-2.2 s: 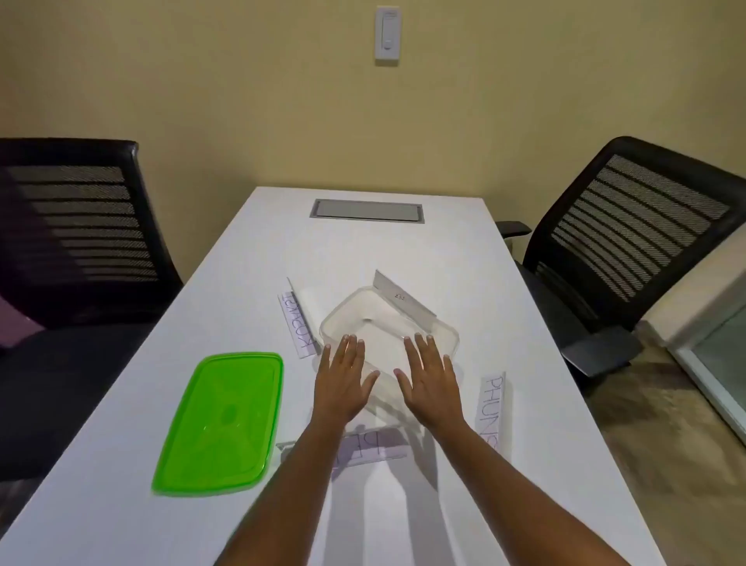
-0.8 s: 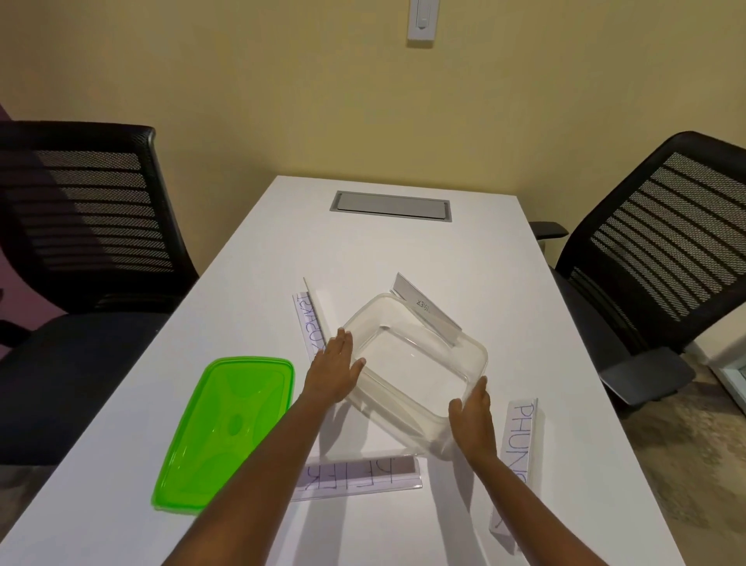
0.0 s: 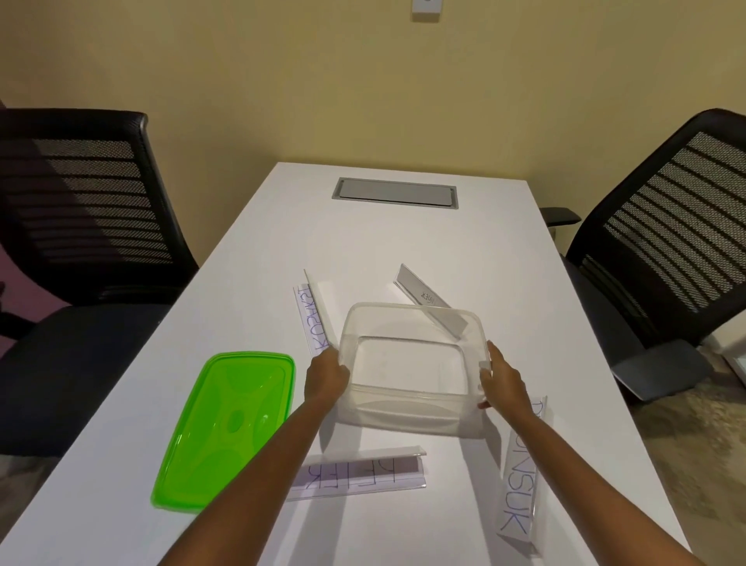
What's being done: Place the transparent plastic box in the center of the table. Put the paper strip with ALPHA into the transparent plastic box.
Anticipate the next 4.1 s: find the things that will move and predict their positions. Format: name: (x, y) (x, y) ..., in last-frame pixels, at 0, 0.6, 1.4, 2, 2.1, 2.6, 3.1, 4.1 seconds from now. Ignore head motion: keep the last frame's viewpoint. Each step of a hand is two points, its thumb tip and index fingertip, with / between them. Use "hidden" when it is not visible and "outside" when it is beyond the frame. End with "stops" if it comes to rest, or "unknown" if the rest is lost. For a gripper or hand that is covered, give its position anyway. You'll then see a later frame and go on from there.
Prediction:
paper strip labeled ALPHA: (354, 473) (354, 473) (347, 464) (305, 464) (298, 465) (313, 419) (399, 358) (411, 353)
left hand: (332, 368)/(336, 367) (298, 412)/(305, 412) (284, 466)/(293, 463) (237, 482)/(238, 470) (234, 488)/(233, 474) (241, 436)/(241, 421) (317, 346)/(324, 340) (382, 349)/(370, 334)
right hand: (487, 369)/(490, 341) (491, 413)/(485, 411) (416, 428)/(412, 446) (375, 456)/(369, 465) (369, 458)/(362, 463) (387, 411)/(379, 398) (475, 373)/(468, 346) (450, 361)/(450, 333)

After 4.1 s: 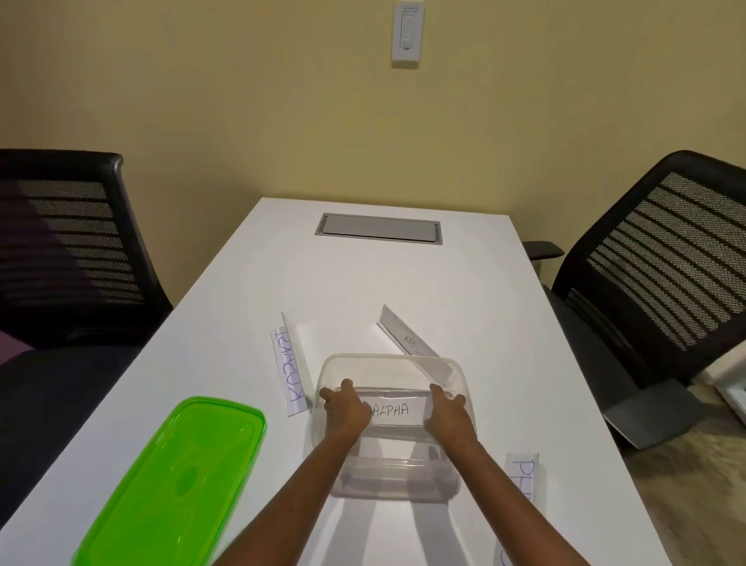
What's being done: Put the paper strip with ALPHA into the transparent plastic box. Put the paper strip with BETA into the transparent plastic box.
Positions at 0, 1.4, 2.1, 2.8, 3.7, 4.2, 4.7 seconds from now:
paper strip labeled BETA: (519, 513) (519, 513) (519, 513) (513, 535) (510, 528) (549, 488) (457, 416)
left hand: (360, 404)/(349, 385) (374, 412)/(344, 385) (488, 559)/(492, 507) outside/(507, 541) (440, 530)/(441, 510) (471, 497)/(482, 496) (370, 386)/(380, 378)
right hand: (434, 417)/(434, 383) (421, 415)/(427, 394) (538, 473)/(548, 457) (522, 525)/(539, 525) (574, 494)/(574, 506) (620, 449)/(617, 446) (540, 417)/(532, 412)

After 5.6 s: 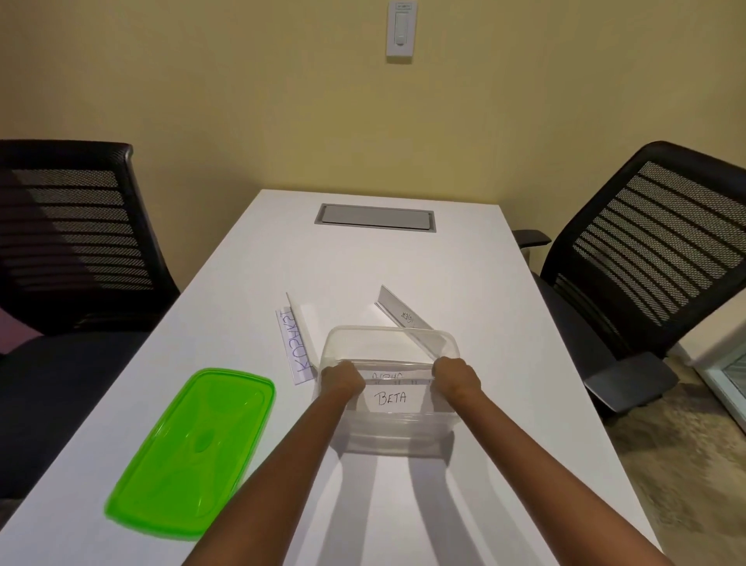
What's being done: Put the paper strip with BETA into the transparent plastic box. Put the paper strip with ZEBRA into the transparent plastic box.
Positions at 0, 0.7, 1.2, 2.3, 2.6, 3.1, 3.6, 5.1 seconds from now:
paper strip labeled ZEBRA: (298, 341) (298, 341) (298, 341) (293, 330) (294, 322) (311, 297) (373, 310) (391, 383)
left hand: (349, 382)/(344, 376) (356, 394)/(348, 388) (357, 370)/(351, 372) (313, 363)/(314, 372) (282, 345)/(291, 352) (289, 330)/(298, 336) (361, 360)/(375, 361) (353, 394)/(353, 366)
right hand: (441, 378)/(438, 372) (432, 398)/(433, 389) (426, 384)/(422, 378) (308, 383)/(311, 359) (311, 377)/(315, 355) (328, 340)/(335, 332) (346, 353)/(346, 351) (435, 393)/(409, 361)

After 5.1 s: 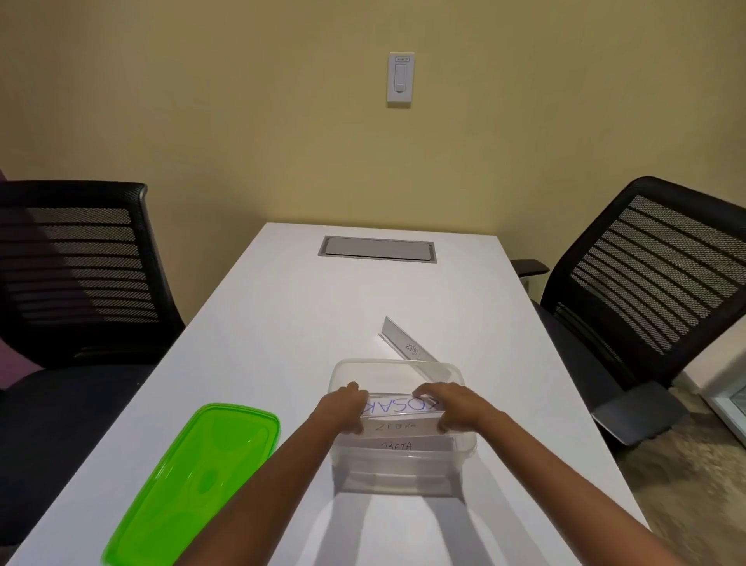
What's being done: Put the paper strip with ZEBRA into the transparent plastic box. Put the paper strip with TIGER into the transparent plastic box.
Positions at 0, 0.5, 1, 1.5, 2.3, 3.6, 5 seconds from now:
paper strip labeled ZEBRA: (397, 418) (396, 439) stops
paper strip labeled TIGER: (413, 350) (413, 350) (413, 350) (413, 350) (414, 345) (400, 343) (393, 394)
left hand: (359, 429)/(359, 400) (358, 444)/(360, 423) (359, 446)/(363, 423) (395, 360)/(393, 351) (406, 347)/(397, 364) (399, 376)/(400, 362) (366, 398)/(370, 367)
right hand: (442, 428)/(415, 395) (440, 451)/(415, 418) (436, 451)/(414, 422) (434, 344)/(432, 339) (445, 367)/(451, 364) (435, 331)/(442, 310) (418, 408)/(407, 369)

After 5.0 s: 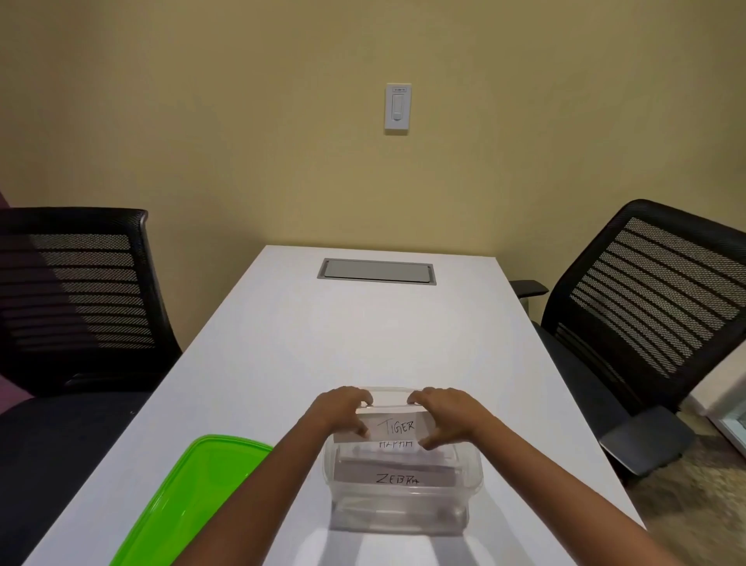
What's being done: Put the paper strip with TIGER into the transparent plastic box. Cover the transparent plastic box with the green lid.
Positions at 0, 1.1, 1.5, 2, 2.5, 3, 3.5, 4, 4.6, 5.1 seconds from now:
green plastic lid: (192, 513) (192, 513) (192, 513) (192, 513) (192, 513) (204, 520) (195, 462) (300, 391) (403, 377) (403, 427)
paper strip labeled TIGER: (395, 425) (394, 442) stops
left hand: (368, 429)/(371, 396) (358, 431)/(366, 418) (365, 409)/(371, 401) (309, 444)/(323, 418) (244, 547)/(221, 515) outside (195, 486)/(188, 480) (185, 373)/(201, 382) (308, 405)/(316, 402) (328, 448)/(329, 458)
right hand: (421, 440)/(410, 398) (419, 446)/(411, 416) (421, 421)/(412, 409) (357, 449)/(353, 446) (290, 548)/(289, 526) outside/(301, 552) (286, 518)/(281, 502) (357, 398)/(373, 371) (473, 402)/(468, 399) (469, 443)/(470, 449)

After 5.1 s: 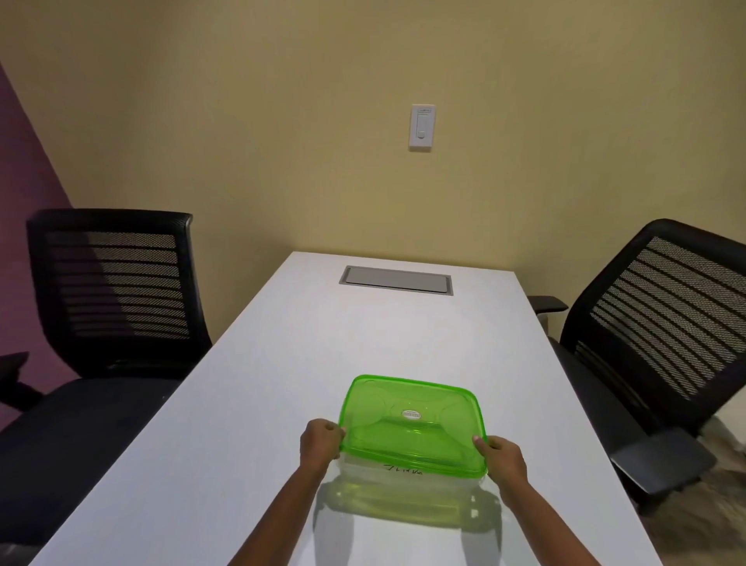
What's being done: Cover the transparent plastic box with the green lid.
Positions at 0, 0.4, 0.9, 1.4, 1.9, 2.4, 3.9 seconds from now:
green plastic lid: (413, 424) (410, 426) (410, 426) (409, 428) (409, 427) (408, 427) (410, 442)
left hand: (341, 433)/(341, 441) (341, 442)/(338, 448) (343, 452)/(340, 458) (341, 454)/(335, 455) (341, 455)/(341, 455) (343, 456)/(339, 457) (357, 385)/(359, 399)
right hand: (474, 440)/(475, 447) (475, 443)/(481, 439) (474, 444)/(480, 437) (483, 448)/(482, 464) (490, 447)/(489, 466) (474, 469)/(482, 479) (462, 394)/(467, 412)

